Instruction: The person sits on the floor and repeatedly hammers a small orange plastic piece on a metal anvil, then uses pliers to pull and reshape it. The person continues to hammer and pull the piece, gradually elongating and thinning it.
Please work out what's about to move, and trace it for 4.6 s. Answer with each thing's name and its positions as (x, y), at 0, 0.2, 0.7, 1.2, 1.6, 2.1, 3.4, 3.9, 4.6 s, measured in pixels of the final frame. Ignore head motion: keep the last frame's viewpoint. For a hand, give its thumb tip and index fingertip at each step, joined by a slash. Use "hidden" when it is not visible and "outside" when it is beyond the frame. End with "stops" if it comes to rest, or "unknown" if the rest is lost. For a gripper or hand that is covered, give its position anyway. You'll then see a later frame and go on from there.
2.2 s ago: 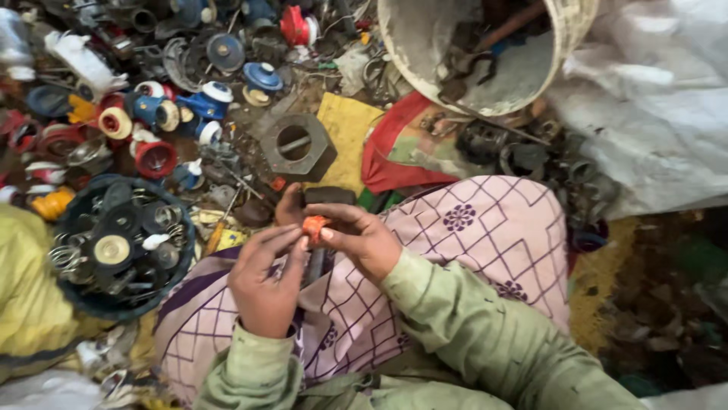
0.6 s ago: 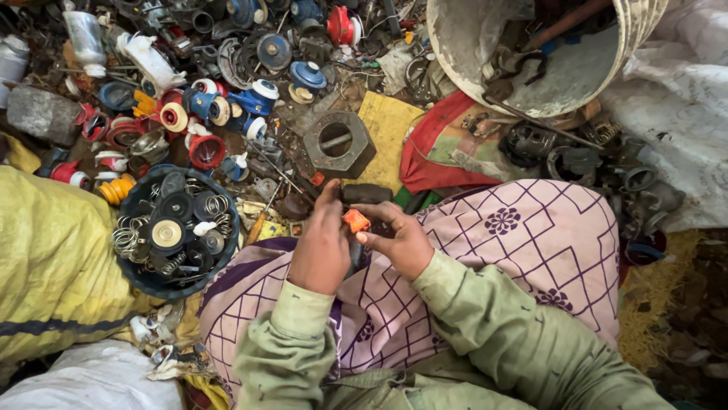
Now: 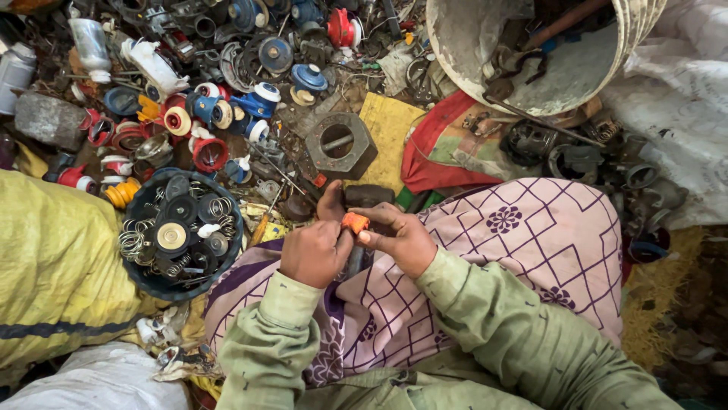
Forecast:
small orange plastic piece: (356, 223) (357, 220) (356, 222) (357, 226) (353, 225) (353, 224) (352, 228) (352, 242) (359, 225)
left hand: (351, 230)/(337, 239) (352, 228)/(341, 236) (352, 229)/(343, 242) (354, 235)/(345, 247) (316, 228)/(321, 228) (346, 237)/(334, 214) (354, 244)/(335, 221) (330, 238)/(335, 234) (347, 240)/(338, 230)
right hand: (361, 240)/(352, 215) (362, 234)/(354, 209) (362, 235)/(354, 212) (361, 239)/(355, 217) (369, 227)/(354, 211) (372, 228)/(353, 211) (369, 229)/(353, 214) (361, 233)/(346, 228) (364, 230)/(359, 219)

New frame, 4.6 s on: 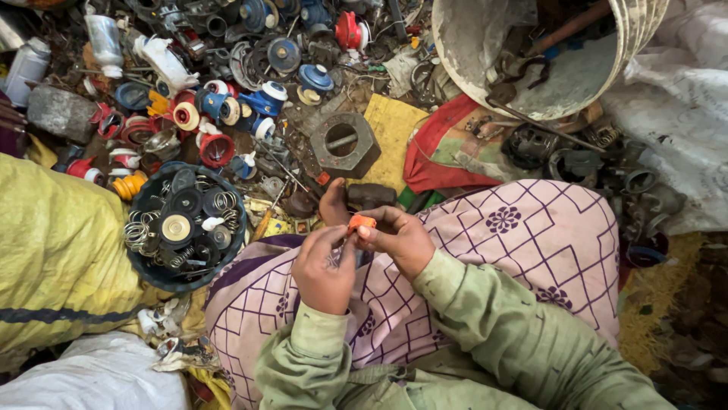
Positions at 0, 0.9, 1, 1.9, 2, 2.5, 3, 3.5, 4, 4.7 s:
small orange plastic piece: (362, 224) (495, 264) (453, 248) (390, 233) (352, 206) (362, 218) (361, 213) (316, 179) (338, 164) (341, 162)
metal hammer: (363, 243) (363, 243) (363, 243) (363, 243) (363, 243) (363, 243) (363, 243) (363, 243) (353, 219) (382, 202)
left hand: (350, 239)/(342, 228) (291, 394)/(283, 390) (261, 408)/(255, 408) (194, 337)/(198, 332) (184, 305)/(191, 296) (356, 236)/(340, 218) (347, 216)/(349, 206) (314, 176)/(307, 166) (346, 162)/(337, 149) (356, 169)/(338, 147)
right hand: (367, 229)/(362, 219) (507, 265)/(497, 244) (466, 247)/(455, 233) (415, 227)/(394, 211) (385, 202)/(364, 186) (380, 210)/(366, 204) (373, 213)/(360, 200) (407, 170)/(397, 173) (372, 210)/(367, 214) (392, 195)/(396, 198)

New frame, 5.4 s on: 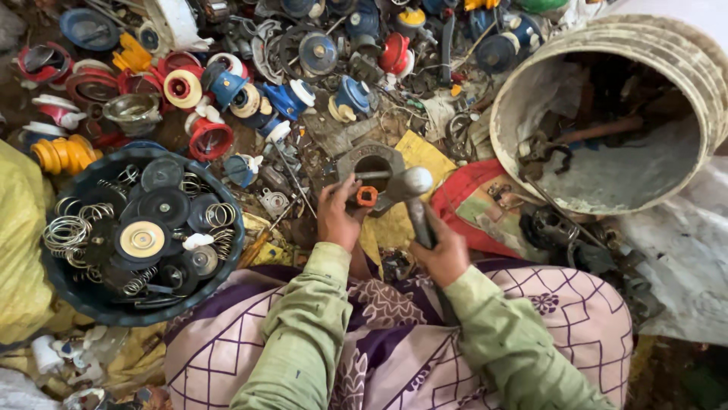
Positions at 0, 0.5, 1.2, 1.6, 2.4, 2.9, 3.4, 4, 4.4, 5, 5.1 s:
small orange plastic piece: (366, 196) (362, 193) (362, 193) (362, 193) (355, 196) (377, 202) (369, 208) (369, 208) (369, 208) (363, 222) (365, 228)
metal hammer: (422, 225) (396, 224) (385, 228) (452, 222) (454, 228) (446, 233) (421, 230) (428, 232) (430, 236) (419, 229) (448, 222)
left hand: (373, 208)/(356, 167) (337, 180)/(333, 157) (312, 173)/(338, 157) (314, 175)/(337, 159) (358, 206)/(357, 176) (382, 215)/(368, 184) (357, 208)/(358, 164) (338, 185)/(342, 160) (334, 179)/(353, 161) (363, 221)/(368, 177) (373, 227)/(371, 181)
right hand: (407, 244)/(423, 202) (393, 247)/(400, 206) (378, 244)/(385, 204) (426, 237)/(433, 223) (438, 236)/(443, 209) (430, 243)/(441, 208) (409, 248)/(419, 223) (414, 249)/(424, 224) (419, 255)/(429, 223) (406, 234)/(411, 205) (428, 223)/(432, 190)

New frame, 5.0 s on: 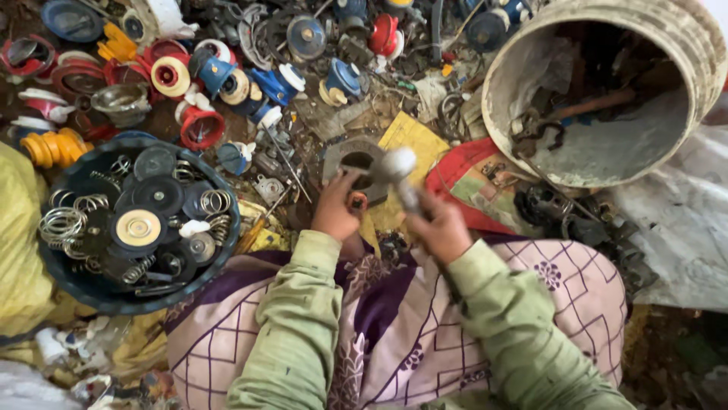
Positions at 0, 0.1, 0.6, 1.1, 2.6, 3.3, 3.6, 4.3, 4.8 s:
small orange plastic piece: (357, 202) (358, 208) (365, 201) (374, 208) (378, 205) (371, 213) (370, 215) (377, 211) (373, 205)
metal hammer: (412, 205) (440, 196) (418, 284) (432, 279) stops
left hand: (358, 203)/(361, 158) (367, 208)/(364, 163) (364, 203)/(355, 186) (351, 210)/(354, 194) (369, 217)/(363, 204) (364, 220)/(361, 212) (364, 221)/(361, 217) (366, 219)/(365, 220) (361, 214)/(361, 201)
right hand: (400, 214)/(405, 185) (422, 201)/(425, 169) (386, 281)/(386, 270) (369, 206)/(363, 191) (386, 201)/(371, 197) (378, 210)/(365, 203) (376, 213)/(363, 208) (386, 201)/(369, 200) (381, 202)/(370, 200)

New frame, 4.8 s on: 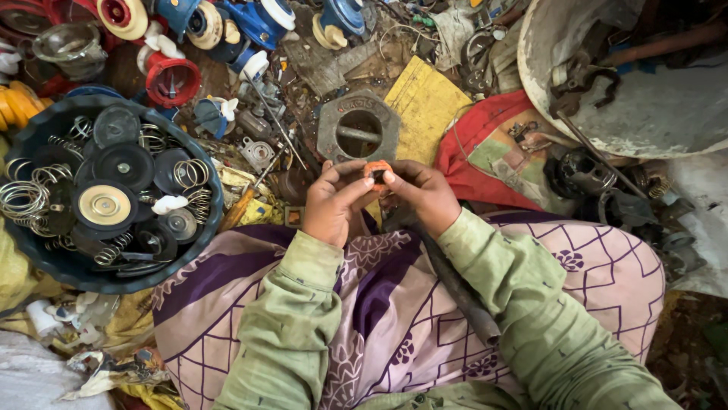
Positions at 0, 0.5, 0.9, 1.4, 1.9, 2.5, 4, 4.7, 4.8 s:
small orange plastic piece: (378, 174) (375, 178) (385, 171) (365, 149) (388, 147) stops
metal hammer: (442, 268) (442, 268) (442, 268) (442, 261) (443, 256) (446, 237) (434, 188) (427, 194) (450, 202)
left hand: (365, 180)/(366, 165) (373, 191)/(368, 180) (389, 192)/(377, 157) (376, 156)/(358, 127) (400, 159)/(384, 116) (399, 157)/(384, 115) (396, 162)/(373, 113) (389, 169)/(367, 109) (391, 166)/(368, 108)
right hand: (388, 168)/(376, 163) (380, 182)/(375, 170) (390, 163)/(378, 162) (419, 222)/(437, 213) (398, 230)/(430, 226) (404, 217)/(411, 226) (420, 189)/(429, 146) (413, 202)/(424, 155) (435, 213)/(446, 162)

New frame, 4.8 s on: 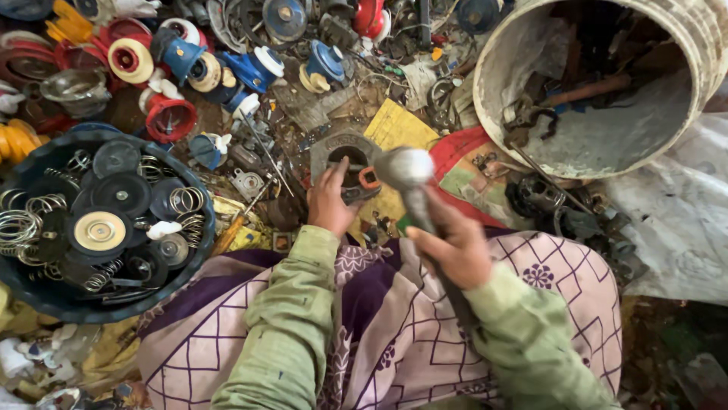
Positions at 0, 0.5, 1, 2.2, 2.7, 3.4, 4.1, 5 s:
small orange plastic piece: (369, 178) (370, 178) (370, 178) (371, 177) (371, 177) (370, 178) (381, 187) (381, 189)
metal hammer: (424, 222) (393, 215) (427, 209) (494, 203) (433, 224) (412, 276) stops
left hand: (370, 197)/(348, 146) (368, 200)/(346, 147) (372, 195)/(349, 148) (371, 201)/(356, 158) (376, 202)/(359, 153) (380, 188)/(367, 168) (377, 195)/(368, 180) (377, 200)/(373, 179)
right hand: (413, 236)/(420, 191) (379, 221)/(382, 186) (407, 221)/(408, 199) (484, 236)/(475, 216) (423, 223)/(416, 215) (398, 206)/(407, 185) (377, 198)/(374, 170) (379, 202)/(381, 176)

